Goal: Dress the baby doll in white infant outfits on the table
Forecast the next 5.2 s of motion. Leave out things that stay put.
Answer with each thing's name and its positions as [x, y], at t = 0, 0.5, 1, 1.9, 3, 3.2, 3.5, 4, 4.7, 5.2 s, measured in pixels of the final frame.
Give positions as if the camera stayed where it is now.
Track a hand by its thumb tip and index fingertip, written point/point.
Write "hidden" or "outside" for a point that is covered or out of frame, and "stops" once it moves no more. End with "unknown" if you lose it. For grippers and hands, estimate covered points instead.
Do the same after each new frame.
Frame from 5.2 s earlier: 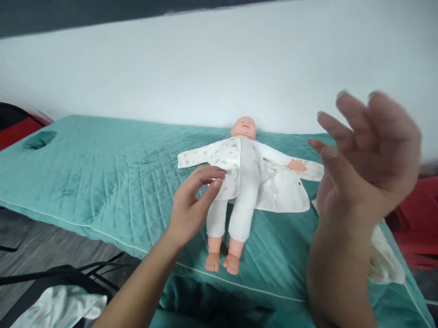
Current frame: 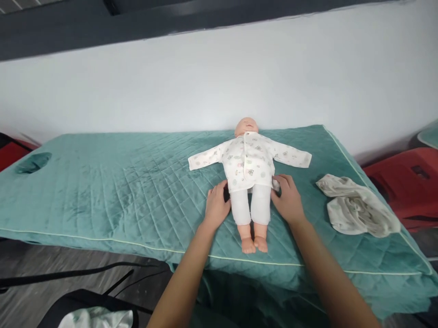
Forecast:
white patterned baby shirt: [248, 160] [250, 163] [250, 163] [245, 161] [222, 191] stops
white patterned baby pants: [356, 208] [356, 208] [356, 208] [356, 208] [351, 214] [330, 213] [260, 212] [221, 230] [232, 229] [236, 214]
left hand: [229, 196]/[229, 182] [222, 195]/[223, 193] [223, 193]/[224, 191] [200, 176]/[204, 189] [237, 192]/[232, 204] [275, 200]/[274, 185] [238, 158]/[235, 151] [199, 169]/[189, 173] [230, 188]/[224, 183] [204, 176]/[215, 162]
right hand: [273, 189]/[271, 178] [287, 189]/[284, 188] [284, 192]/[282, 184] [294, 170]/[293, 180] [326, 197]/[317, 183] unknown

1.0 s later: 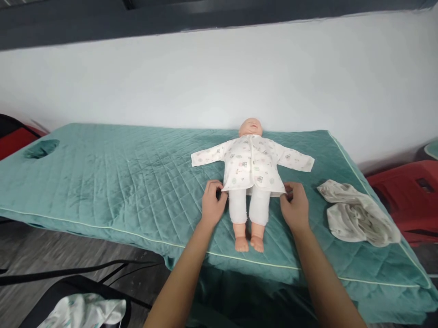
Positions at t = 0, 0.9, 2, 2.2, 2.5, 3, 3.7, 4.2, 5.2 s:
white patterned baby pants: [357, 215] [357, 215] [351, 221] [329, 218] [259, 209] [221, 220] [231, 223] [236, 209] [235, 213]
left hand: [224, 191]/[224, 189] [201, 172]/[204, 186] [237, 190]/[231, 202] [275, 200]/[275, 184] [242, 154]/[239, 147] [205, 155]/[194, 162] [232, 182]/[226, 177] [208, 167]/[219, 156] [243, 196]/[249, 195]
right hand: [285, 195]/[282, 186] [295, 173]/[294, 183] [326, 202]/[319, 188] unknown

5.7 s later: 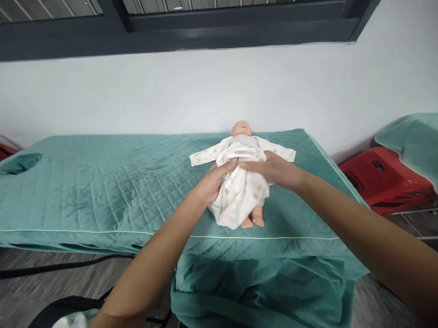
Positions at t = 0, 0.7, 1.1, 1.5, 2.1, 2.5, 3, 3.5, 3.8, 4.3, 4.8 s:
white patterned baby pants: [239, 187] [244, 197] [253, 224] [251, 233] [252, 224] [256, 221] [257, 205] [256, 195] [257, 193] [257, 189] [246, 195]
left hand: [240, 163]/[245, 158] [252, 180]/[256, 181] [262, 208]/[258, 208] [263, 214]/[257, 215] [258, 214]/[255, 214] [265, 209]/[267, 208] [255, 194]/[256, 184] [243, 178]/[251, 172] [247, 173]/[254, 167] [251, 169]/[254, 166] [247, 184]/[245, 183]
right hand: [241, 168]/[236, 169] [253, 182]/[246, 179] [260, 221]/[253, 214] [260, 227]/[252, 222] [263, 215]/[261, 213] [270, 207]/[269, 208] [270, 193]/[269, 192] [263, 182]/[263, 178] [265, 180]/[264, 176] [270, 175]/[268, 170] [266, 180]/[264, 170]

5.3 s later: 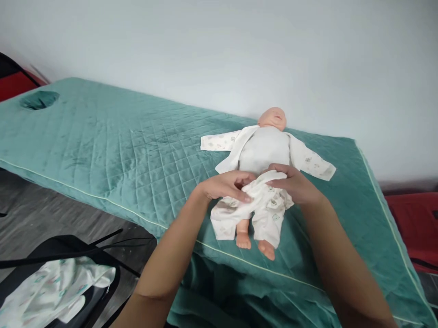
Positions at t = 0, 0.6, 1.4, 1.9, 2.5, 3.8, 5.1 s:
white patterned baby pants: [252, 206] [247, 203] [251, 204] [255, 203] [256, 205] [256, 207] [257, 235]
left hand: [259, 200]/[259, 190] [250, 181]/[256, 178] [250, 182]/[254, 177] [251, 190]/[255, 183] [248, 191]/[254, 186] [248, 199]/[251, 193] [244, 253]/[245, 241]
right hand: [262, 182]/[269, 182] [252, 191]/[249, 185] [252, 191]/[246, 181] [257, 181]/[250, 175] [257, 194]/[247, 179] [259, 192]/[256, 183] [255, 208]/[253, 207]

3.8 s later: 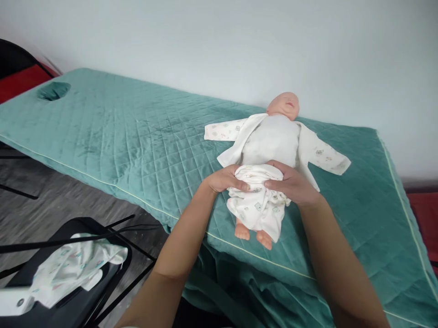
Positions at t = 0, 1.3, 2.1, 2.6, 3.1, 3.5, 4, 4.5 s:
white patterned baby pants: [258, 199] [258, 229] [254, 224] [254, 215] [257, 207] [255, 208] [256, 207] [257, 204]
left hand: [249, 191]/[254, 184] [243, 243]/[245, 232] [236, 220]/[238, 221] [233, 193]/[235, 197] [245, 172]/[244, 166] [226, 191]/[221, 193] [239, 211]/[238, 218] [235, 191]/[234, 193]
right hand: [262, 183]/[259, 174] [258, 200]/[256, 199] [256, 202]/[260, 201] [256, 206]/[254, 196] [255, 194]/[261, 194] [259, 188]/[257, 183] stops

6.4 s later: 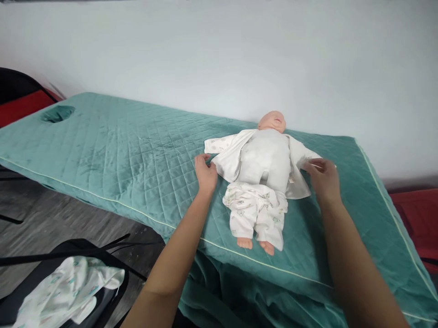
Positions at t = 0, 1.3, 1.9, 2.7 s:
left hand: [211, 165]/[210, 157] [243, 185]/[241, 185] [243, 196]/[244, 194] [240, 181]/[236, 180]

